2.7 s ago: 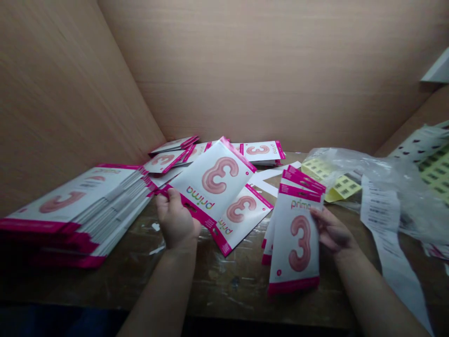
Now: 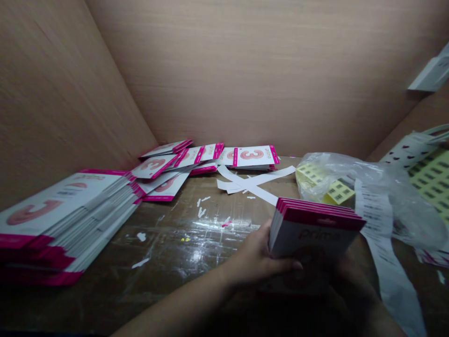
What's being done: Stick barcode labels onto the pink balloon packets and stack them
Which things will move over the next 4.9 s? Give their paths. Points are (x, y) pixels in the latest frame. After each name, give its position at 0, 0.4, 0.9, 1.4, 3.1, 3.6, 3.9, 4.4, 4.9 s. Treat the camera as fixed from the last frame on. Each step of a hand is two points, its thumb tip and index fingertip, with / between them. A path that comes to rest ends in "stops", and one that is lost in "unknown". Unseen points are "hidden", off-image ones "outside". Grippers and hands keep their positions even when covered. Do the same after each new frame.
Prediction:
stack of pink balloon packets: (312, 245) (327, 237) (334, 239) (298, 261) (268, 227) stops
white paper band: (249, 187) (258, 190) (267, 190) (243, 260) (231, 244) stops
strip of barcode labels: (376, 223) (376, 223) (376, 223) (376, 223) (376, 223) (379, 246) (407, 247) (418, 240) (414, 230)
left hand: (296, 258)/(292, 227) (250, 193)/(253, 186) (271, 191)/(267, 191) (258, 242)/(260, 237) unknown
right hand: (314, 259)/(311, 240) (341, 239)/(336, 228) (354, 240)/(344, 231) (300, 245)/(292, 236) (392, 211)/(392, 220) (373, 250)/(386, 243) (393, 251)/(412, 238) (414, 244)/(429, 231) (424, 250)/(426, 237)

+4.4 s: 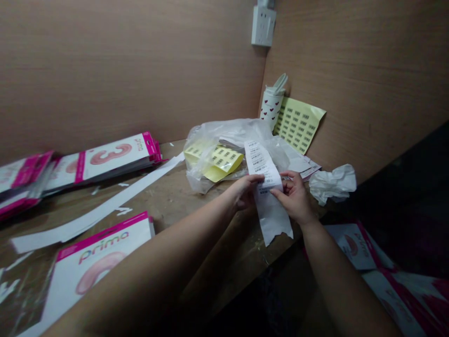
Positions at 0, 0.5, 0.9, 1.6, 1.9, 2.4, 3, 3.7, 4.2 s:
stack of pink balloon packets: (102, 270) (102, 270) (102, 270) (102, 270) (102, 270) (102, 270) (88, 312) (102, 307) (106, 303)
white paper band: outside outside outside outside outside outside (31, 329) (51, 323) (75, 315)
strip of barcode labels: (267, 187) (264, 180) (257, 181) (228, 198) stops
white barcode label: (269, 189) (271, 188) (316, 181) (190, 204) (191, 204) (163, 207) (120, 235) (116, 256) (110, 260)
left hand: (265, 180)/(269, 179) (263, 177)/(267, 176) (249, 168)/(257, 183) outside outside outside (95, 309)/(106, 314) (115, 302)/(124, 303) (147, 313)/(138, 288)
right hand: (270, 189)/(278, 174) (275, 192)/(274, 181) (318, 206)/(313, 185) (189, 248)/(199, 208) (191, 245)/(199, 207) (161, 256)/(165, 210) (123, 311)/(101, 266) (149, 313)/(101, 280) (137, 300)/(103, 274)

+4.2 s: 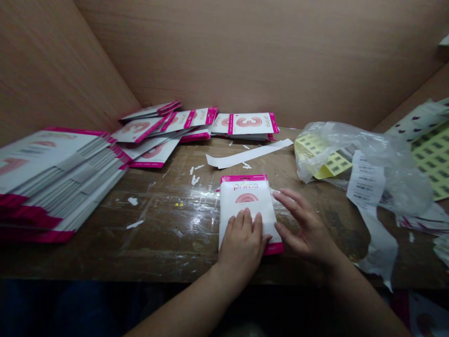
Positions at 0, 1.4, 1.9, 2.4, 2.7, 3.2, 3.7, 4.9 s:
white barcode label: (273, 190) (273, 179) (274, 187) (267, 189) (264, 189) (253, 210) (255, 207) (260, 186)
left hand: (266, 235)/(258, 216) (265, 236)/(256, 214) (266, 236)/(257, 215) (265, 235)/(259, 215) (266, 234)/(261, 216) (264, 234)/(263, 218) (263, 236)/(263, 222) (263, 242)/(236, 187)
right hand: (280, 224)/(274, 196) (270, 222)/(272, 196) (278, 227)/(270, 204) (276, 228)/(264, 205) (275, 226)/(265, 203) (255, 206)/(265, 206) (256, 208)/(266, 206) (267, 189)/(250, 197)

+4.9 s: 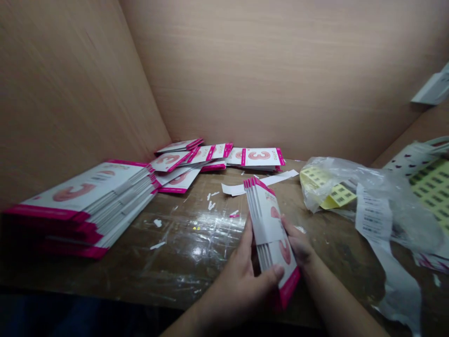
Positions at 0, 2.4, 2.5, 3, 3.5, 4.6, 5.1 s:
stack of pink balloon packets: (272, 239) (94, 173) stops
white paper band: (267, 229) (97, 171) stops
white barcode label: (275, 213) (102, 170) stops
second stack of pink balloon packets: (261, 156) (244, 154) (245, 156) (292, 161) (283, 229) (279, 211) (284, 226)
left hand: (280, 261)/(254, 213) (172, 213)/(177, 214) (172, 213)/(176, 213) (197, 190)/(198, 187) (279, 250)/(277, 229) (266, 235)/(258, 196) (272, 215)/(271, 193)
right hand: (280, 216)/(264, 223) (245, 154)/(252, 154) (249, 156)/(258, 156) (312, 153)/(310, 142) (299, 197)/(289, 198) (292, 224)/(292, 194) (294, 212)/(277, 211)

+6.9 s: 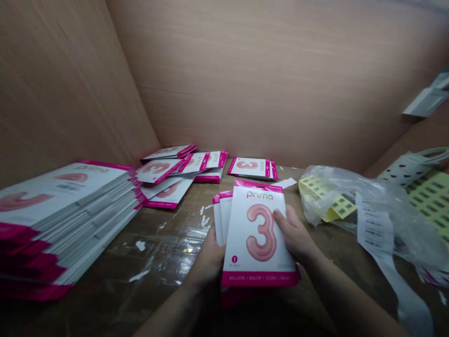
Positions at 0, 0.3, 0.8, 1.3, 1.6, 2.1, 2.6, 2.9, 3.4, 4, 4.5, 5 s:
second stack of pink balloon packets: (258, 239) (212, 236) (257, 219) (294, 252) (312, 233) (355, 218) (292, 258) (267, 268) stops
white paper band: (284, 183) (284, 183) (284, 183) (284, 183) (284, 183) (259, 217) (240, 264) (224, 265) (226, 259) (233, 254) stops
pink balloon packet: hidden hidden hidden hidden hidden hidden (294, 258) (267, 266) (268, 264) (270, 262) (275, 265) (383, 302)
left hand: (248, 239)/(233, 219) (208, 231)/(193, 218) (246, 249)/(227, 220) (281, 275)/(260, 236) (241, 201)/(236, 199) (245, 221)/(238, 222) (213, 264)/(200, 263) (214, 263)/(202, 264) (216, 262)/(200, 262) (238, 227)/(228, 229) (251, 283)/(239, 271) (236, 270)/(231, 261)
right hand: (276, 209)/(275, 208) (273, 167)/(272, 165) (275, 236)/(264, 219) (292, 273)/(287, 252) (319, 242)/(318, 226) (365, 227)/(358, 222) (286, 248)/(278, 241) (267, 254)/(265, 244) (269, 250)/(273, 237) (386, 274)/(381, 277) (294, 275)/(310, 278) (312, 212)/(313, 207)

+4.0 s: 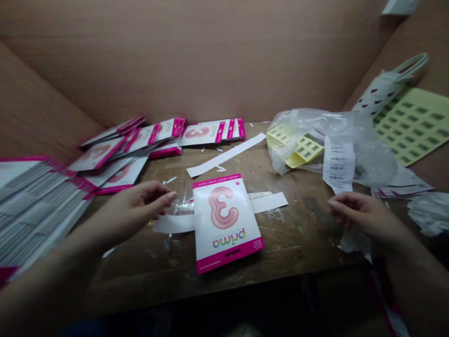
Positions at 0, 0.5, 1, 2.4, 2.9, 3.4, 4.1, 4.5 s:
strip of barcode labels: (340, 180) (340, 180) (340, 180) (340, 180) (335, 189) (344, 184) (349, 177) (346, 182)
second stack of pink balloon packets: (224, 221) (224, 221) (224, 221) (219, 224) (226, 195) stops
pink balloon packet: (224, 219) (229, 220) (303, 230) (219, 216) (225, 193) stops
left hand: (177, 196)/(173, 200) (206, 240)/(199, 233) (188, 234)/(187, 227) (193, 216)/(181, 199) (309, 182)/(302, 177) (348, 170)/(349, 172) (349, 171)/(353, 168) (346, 167)/(351, 167)
right hand: (329, 204)/(329, 206) (251, 224)/(266, 222) (251, 163)/(257, 158) (238, 206)/(247, 181) (338, 185)/(344, 186) (357, 183)/(362, 173) (364, 182)/(360, 176) (377, 206)/(368, 202)

